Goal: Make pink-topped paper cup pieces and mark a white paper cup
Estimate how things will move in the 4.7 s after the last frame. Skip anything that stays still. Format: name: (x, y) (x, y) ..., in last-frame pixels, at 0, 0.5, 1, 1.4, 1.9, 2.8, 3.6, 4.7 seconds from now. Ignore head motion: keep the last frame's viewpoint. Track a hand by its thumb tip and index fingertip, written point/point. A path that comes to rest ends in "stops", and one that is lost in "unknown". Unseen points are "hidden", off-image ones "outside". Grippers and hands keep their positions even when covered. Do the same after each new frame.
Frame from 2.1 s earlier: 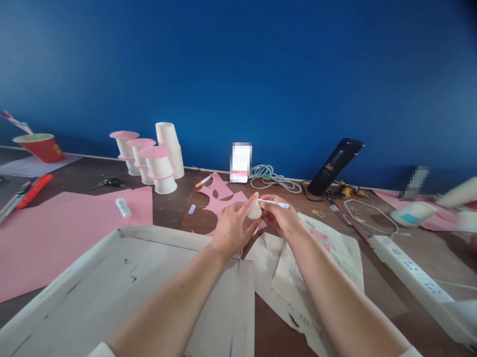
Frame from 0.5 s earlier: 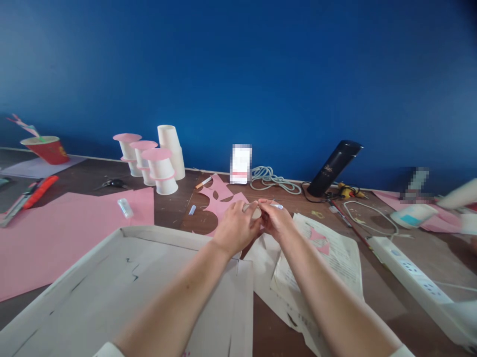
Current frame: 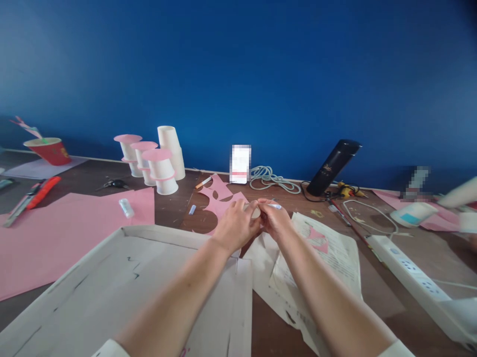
white marker pen: (271, 205) (270, 205) (270, 205) (273, 204) (283, 202) (273, 206) (273, 207) (270, 204)
left hand: (258, 218)/(259, 202) (257, 218)/(258, 200) (258, 218)/(259, 200) (259, 218)/(258, 199) (259, 219)/(259, 199) (256, 222)/(246, 189) (260, 226)/(243, 190) (253, 223)/(261, 199)
right hand: (257, 204)/(260, 200) (257, 204)/(261, 200) (257, 201)/(263, 198) (259, 201)/(264, 197) (271, 197)/(276, 195) (268, 201)/(267, 199) (261, 205)/(263, 202) (255, 203)/(258, 201)

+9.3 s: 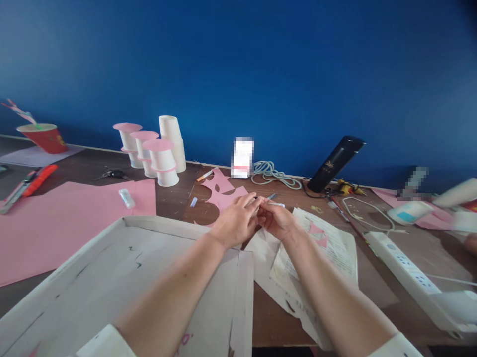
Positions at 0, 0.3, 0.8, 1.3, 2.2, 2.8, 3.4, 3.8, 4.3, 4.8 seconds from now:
white marker pen: (274, 203) (273, 203) (273, 204) (273, 204) (273, 203) (279, 201) (273, 200) (278, 192) (274, 190) (297, 199)
left hand: (256, 218)/(265, 198) (257, 215)/(265, 199) (256, 215)/(264, 199) (256, 216)/(263, 199) (256, 215)/(263, 200) (255, 215)/(263, 200) (262, 220)/(245, 181) (255, 217)/(248, 182) (256, 218)/(246, 182) (249, 212)/(239, 182)
right hand: (258, 201)/(259, 201) (258, 201)/(259, 200) (258, 203)/(258, 199) (258, 204)/(259, 199) (259, 202)/(264, 198) (266, 198)/(272, 195) (272, 196)/(272, 194) (287, 200)/(286, 187) (285, 196)/(286, 188) (283, 194)/(288, 189)

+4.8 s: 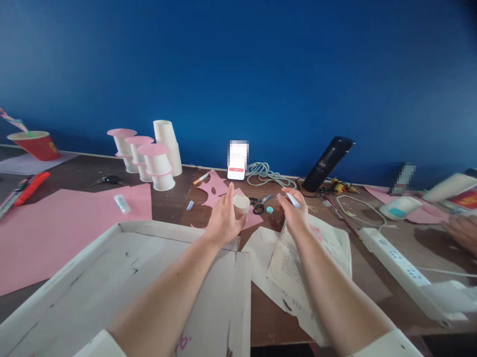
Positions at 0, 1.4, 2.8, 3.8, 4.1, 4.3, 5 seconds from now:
white marker pen: (291, 198) (297, 197) (277, 205) (273, 207) (225, 183) (206, 194) (208, 193)
pale blue pen cap: (190, 205) (199, 200) (241, 199) (248, 202) hidden hidden hidden
left hand: (245, 213)/(234, 184) (199, 201)/(196, 199) (239, 201)/(242, 195) (244, 204)/(248, 202) (215, 193)/(215, 189) (198, 199)/(198, 198) (206, 194)/(206, 180)
right hand: (278, 194)/(282, 190) (288, 190)/(287, 182) (269, 204)/(259, 197) (262, 204)/(252, 200) (271, 198)/(277, 180) (275, 201)/(273, 195) (268, 207)/(267, 205)

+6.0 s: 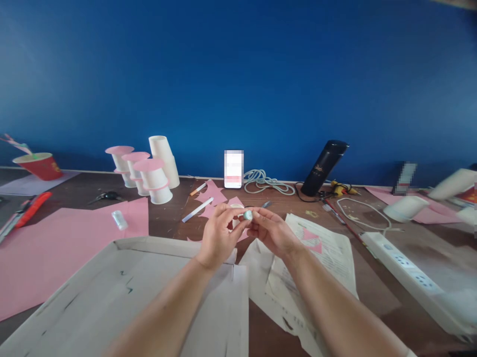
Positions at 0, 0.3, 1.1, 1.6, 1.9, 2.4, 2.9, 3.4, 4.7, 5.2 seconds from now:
small round teal piece: (247, 215) (247, 215) (249, 216) (249, 216) (248, 217) (249, 218) (247, 218) (246, 218) (247, 220) (227, 206)
left hand: (247, 220)/(249, 211) (246, 220)/(248, 210) (245, 221)/(250, 212) (245, 222)/(251, 213) (245, 222)/(250, 214) (246, 223)/(251, 214) (246, 224)/(251, 212) (246, 223)/(249, 212) (246, 222)/(249, 215) (230, 208)/(227, 204)
right hand: (254, 213)/(246, 212) (253, 216)/(244, 212) (252, 216)/(247, 215) (252, 216)/(249, 217) (252, 216)/(249, 217) (252, 216)/(250, 218) (250, 217)/(247, 219) (251, 217)/(245, 217) (252, 214)/(247, 218) (259, 210)/(258, 210)

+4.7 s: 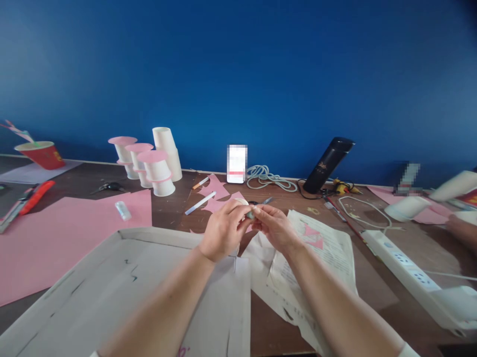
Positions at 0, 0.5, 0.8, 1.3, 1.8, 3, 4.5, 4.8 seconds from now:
small round teal piece: (250, 213) (230, 200) (227, 199) (228, 199) (228, 201) (230, 202) stops
left hand: (250, 216)/(253, 209) (233, 202)/(230, 198) (232, 200)/(231, 197) (233, 200)/(231, 199) (234, 202)/(230, 199) (234, 206)/(231, 204) stops
right hand: (256, 208)/(250, 212) (263, 205)/(262, 204) (252, 211)/(250, 209) (252, 212)/(249, 201) (254, 209)/(252, 194) (251, 213)/(245, 207) (253, 215)/(246, 210) (258, 215)/(254, 200)

